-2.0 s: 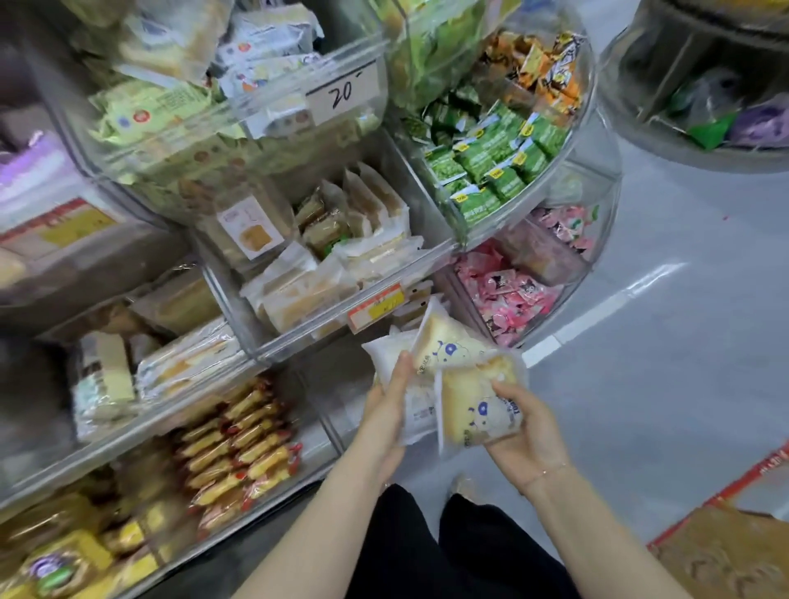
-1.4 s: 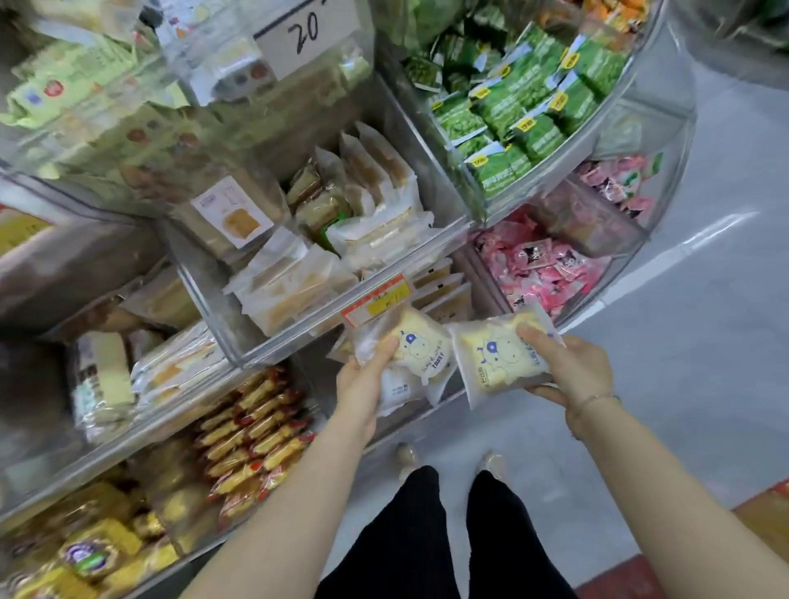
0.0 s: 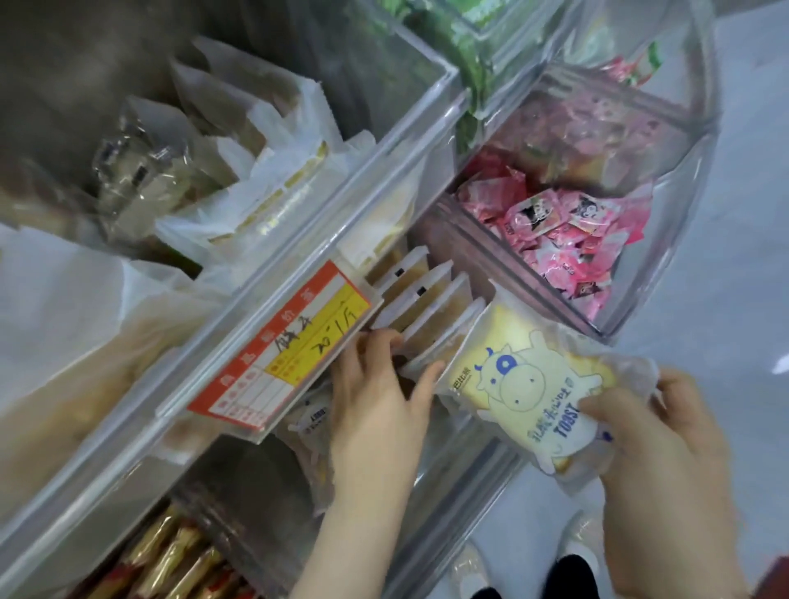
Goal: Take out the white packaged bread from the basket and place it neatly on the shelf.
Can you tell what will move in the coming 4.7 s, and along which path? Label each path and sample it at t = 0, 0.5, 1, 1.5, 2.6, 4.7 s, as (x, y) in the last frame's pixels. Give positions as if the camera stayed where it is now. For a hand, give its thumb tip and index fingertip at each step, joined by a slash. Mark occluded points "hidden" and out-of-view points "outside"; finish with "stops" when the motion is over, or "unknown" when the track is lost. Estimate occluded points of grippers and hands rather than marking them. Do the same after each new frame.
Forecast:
white toast packet with cow print: (542, 393) (431, 386) (486, 389) (466, 388) (489, 373) (489, 373)
white toast packet with cow print: (314, 432) (314, 432) (314, 432) (314, 432) (315, 455) (316, 383)
left hand: (439, 360)/(405, 345) (405, 380)/(412, 361) (448, 454)/(423, 423) (482, 415)/(465, 373) (345, 418)/(324, 411) (348, 450)/(326, 426)
right hand: (580, 396)/(594, 372) (457, 397)/(478, 370) (509, 364)/(492, 358) (485, 359)/(469, 357) (342, 547)/(340, 440) (361, 376)/(340, 356)

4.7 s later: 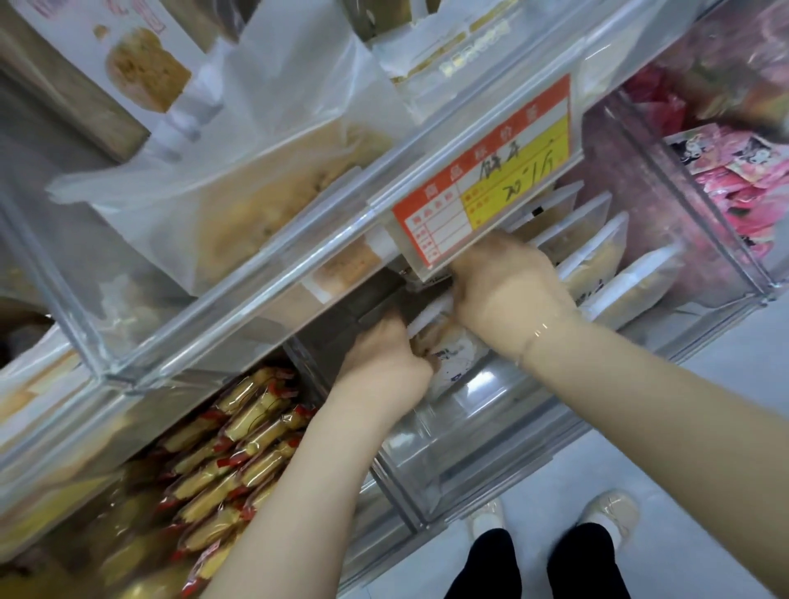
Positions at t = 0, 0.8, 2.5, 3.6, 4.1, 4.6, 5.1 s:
white toast packet with cow print: (422, 279) (448, 270) hidden hidden hidden hidden hidden
white toast packet with cow print: (446, 348) (461, 349) (458, 278) hidden hidden hidden hidden
left hand: (436, 353)/(416, 327) (423, 339)/(369, 268) (426, 266)/(419, 248) outside outside outside outside
right hand: (472, 279)/(454, 256) (464, 360)/(481, 336) (453, 287)/(451, 281) outside outside outside outside

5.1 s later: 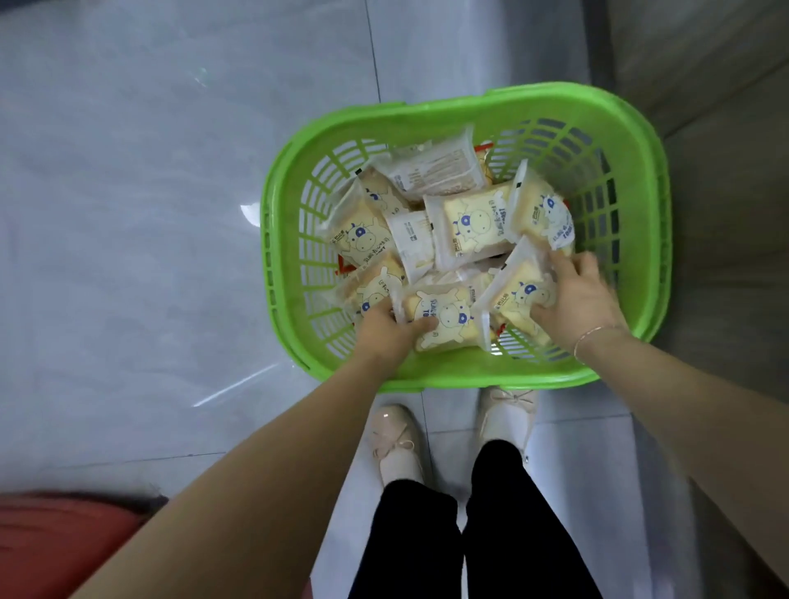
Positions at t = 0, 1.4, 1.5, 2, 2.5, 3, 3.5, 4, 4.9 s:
white toast packet with cow print: (518, 294) (536, 336) (532, 356) outside hidden hidden hidden hidden hidden
white toast packet with cow print: (374, 291) (426, 383) (441, 383) (429, 409) hidden hidden hidden hidden hidden
white toast packet with cow print: (446, 315) (470, 382) (472, 390) (363, 548) hidden hidden hidden hidden hidden
left hand: (437, 319)/(420, 308) (432, 397)/(398, 377) (431, 394)/(405, 382) (436, 483)/(413, 381) unknown
right hand: (533, 309)/(549, 258) (522, 345)/(544, 289) (522, 366)/(545, 307) (751, 473)/(696, 416) unknown

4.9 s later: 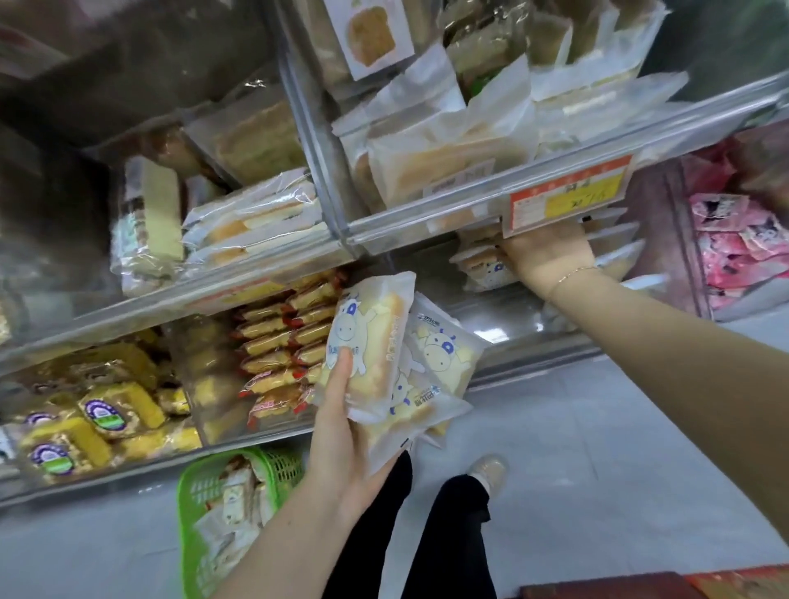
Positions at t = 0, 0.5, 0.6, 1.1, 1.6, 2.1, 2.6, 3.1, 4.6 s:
white toast packet with cow print: (444, 348) (486, 348) (507, 348) (488, 278) (485, 290) (492, 281) (500, 271) stops
white toast packet with cow print: (367, 343) (406, 333) (432, 337) (372, 347) (405, 340) (533, 294) (499, 314) (501, 317) (518, 295)
white toast packet with cow print: (407, 410) (442, 413) (467, 418) (407, 422) (412, 413) (404, 384) (412, 360) (433, 370) (519, 332)
left hand: (356, 349)/(403, 340) (399, 338)/(445, 338) (422, 343)/(466, 343) (373, 357)/(390, 342) (407, 354)/(403, 332) (412, 348)/(420, 353) (411, 359)/(414, 339) (431, 374)/(434, 350) (478, 314)/(492, 310)
right hand: (507, 231)/(505, 213) (493, 307)/(488, 300) (506, 347)/(492, 339) (487, 272)/(480, 249) (514, 290)/(498, 258) (548, 280)/(542, 274) (513, 306)/(503, 293) (498, 297)/(506, 270) (548, 327)/(544, 316)

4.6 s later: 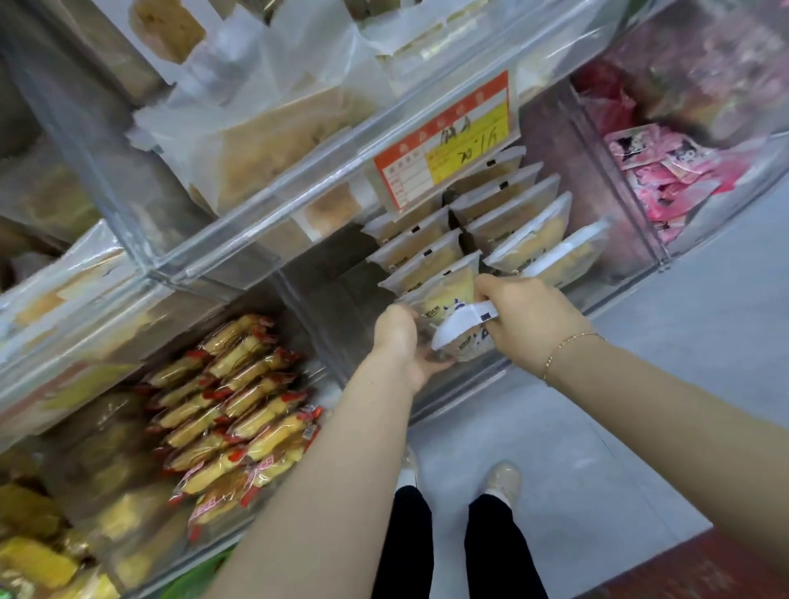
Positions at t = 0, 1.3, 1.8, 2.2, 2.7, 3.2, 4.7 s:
white toast packet with cow print: (469, 330) (478, 323) (478, 323) (492, 321) (449, 342) hidden hidden
left hand: (421, 322)/(434, 313) (362, 250)/(398, 253) (375, 267)/(406, 273) (479, 314)/(461, 323) (401, 336)/(397, 328) outside outside
right hand: (500, 314)/(491, 304) (515, 280)/(483, 234) (562, 257)/(536, 229) (538, 274)/(541, 228) (505, 263)/(503, 240) outside outside

